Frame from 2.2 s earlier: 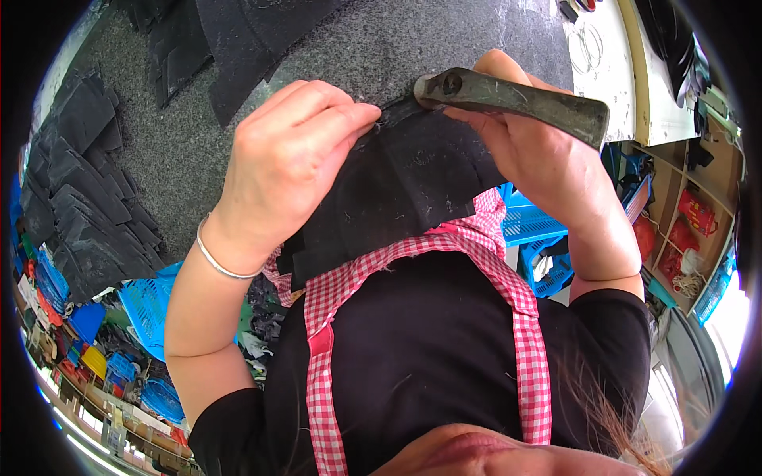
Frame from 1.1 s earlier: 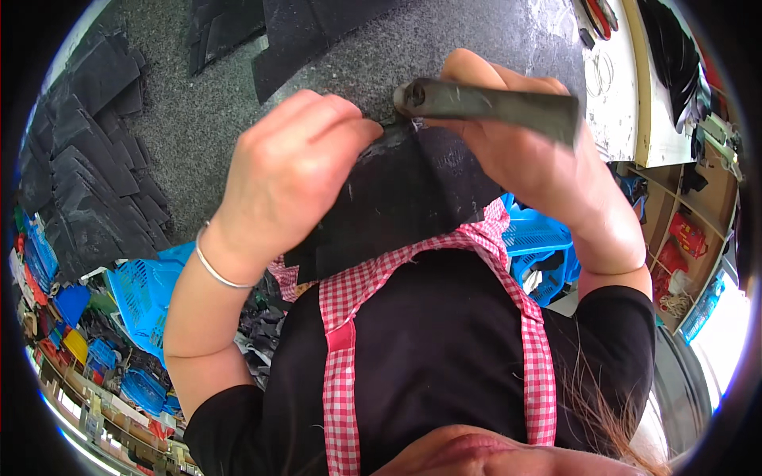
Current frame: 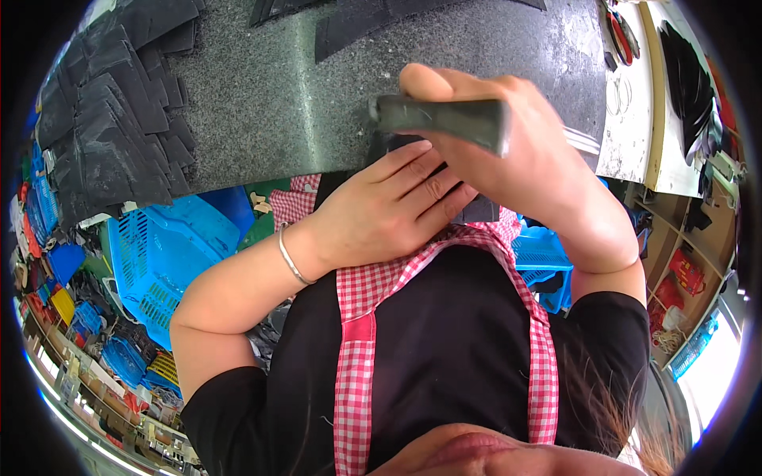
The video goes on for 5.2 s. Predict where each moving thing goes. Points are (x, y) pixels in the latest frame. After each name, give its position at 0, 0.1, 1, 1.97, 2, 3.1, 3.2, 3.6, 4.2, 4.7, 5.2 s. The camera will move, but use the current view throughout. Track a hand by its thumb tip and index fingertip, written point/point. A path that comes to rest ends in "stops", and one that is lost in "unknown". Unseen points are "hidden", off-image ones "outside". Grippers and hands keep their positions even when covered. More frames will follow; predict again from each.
metal hammer: (441, 117) (445, 110) (607, 24) (577, 99) (577, 99) (548, 87) (542, 94) (539, 97) (522, 93) (496, 97) (450, 116)
black leather piece: (411, 178) (413, 174) (486, 210) (486, 210) (486, 210) (486, 210) (486, 210) (486, 210) (486, 210) (486, 210) hidden
black leather piece: hidden hidden (458, 1) (466, 143) (466, 143) (446, 152) (445, 157) (440, 160) (425, 161) (409, 171) (389, 183)
left hand: (431, 215)/(462, 189) (433, 213)/(465, 186) outside (466, 83)/(499, 71) (464, 84)/(498, 71) (435, 93)/(451, 85) (432, 98)/(448, 85) (417, 99)/(429, 82) (406, 105)/(420, 95) (381, 123)/(397, 108) (349, 140)/(354, 123)
right hand: (425, 119)/(433, 103) (434, 121)/(442, 109) (574, 25)/(577, 18) (538, 103)/(543, 88) (538, 102)/(543, 88) (506, 94)/(526, 88) (499, 95)/(518, 88) (489, 98)/(517, 90) (476, 100)/(496, 92) (459, 101)/(480, 90) (424, 116)/(434, 109)

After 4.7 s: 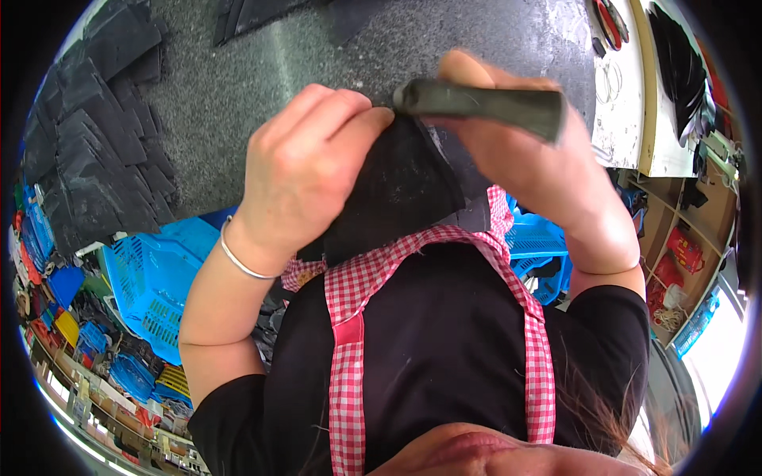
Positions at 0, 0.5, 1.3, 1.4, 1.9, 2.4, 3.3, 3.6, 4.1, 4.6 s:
metal hammer: (480, 102) (431, 127) (490, 92) (547, 58) outside (557, 79) (550, 54) (534, 62) (503, 66) (505, 53)
black leather piece: (393, 184) (375, 198) (399, 206) (416, 204) (464, 207) stops
black leather piece: hidden hidden outside outside outside (448, 139) (435, 137) (427, 143) (410, 156) (412, 160)
left hand: (360, 137)/(376, 121) (329, 157)/(332, 141) (369, 251)/(425, 231) (378, 231)/(429, 216) outside (446, 103)/(448, 43) (425, 74)/(455, 59) (410, 77)/(425, 68) (374, 93)/(384, 73) (373, 109)/(386, 94)
right hand: (440, 109)/(462, 97) (404, 128)/(413, 122) (442, 123)/(448, 100) (487, 75)/(491, 50) outside (513, 92)/(520, 74) (508, 69)/(516, 50) (489, 74)/(502, 57) (455, 86)/(476, 71) (449, 81)/(459, 60)

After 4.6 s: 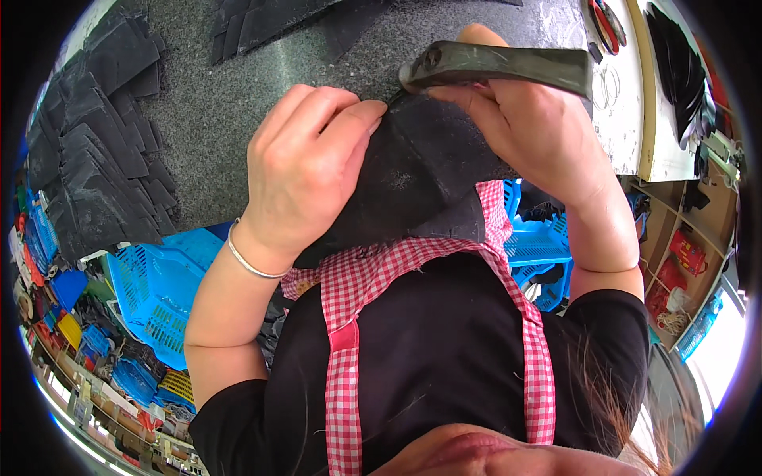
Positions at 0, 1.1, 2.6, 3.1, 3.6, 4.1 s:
metal hammer: (498, 63) (394, 137) hidden (560, 97) (572, 85) (546, 89)
black leather piece: (405, 173) (356, 211) (451, 224) stops
black leather piece: hidden hidden (474, 91) (455, 157) (454, 156) (441, 160)
left hand: (365, 122)/(377, 108) (315, 173)/(316, 162) (431, 126)/(458, 78) (452, 102)/(466, 47) (443, 92)/(471, 83) (430, 96)/(444, 86)
right hand: (441, 93)/(450, 72) (362, 151)/(374, 129) outside (522, 104)/(528, 89) (527, 92)/(534, 78) (508, 94)/(518, 78)

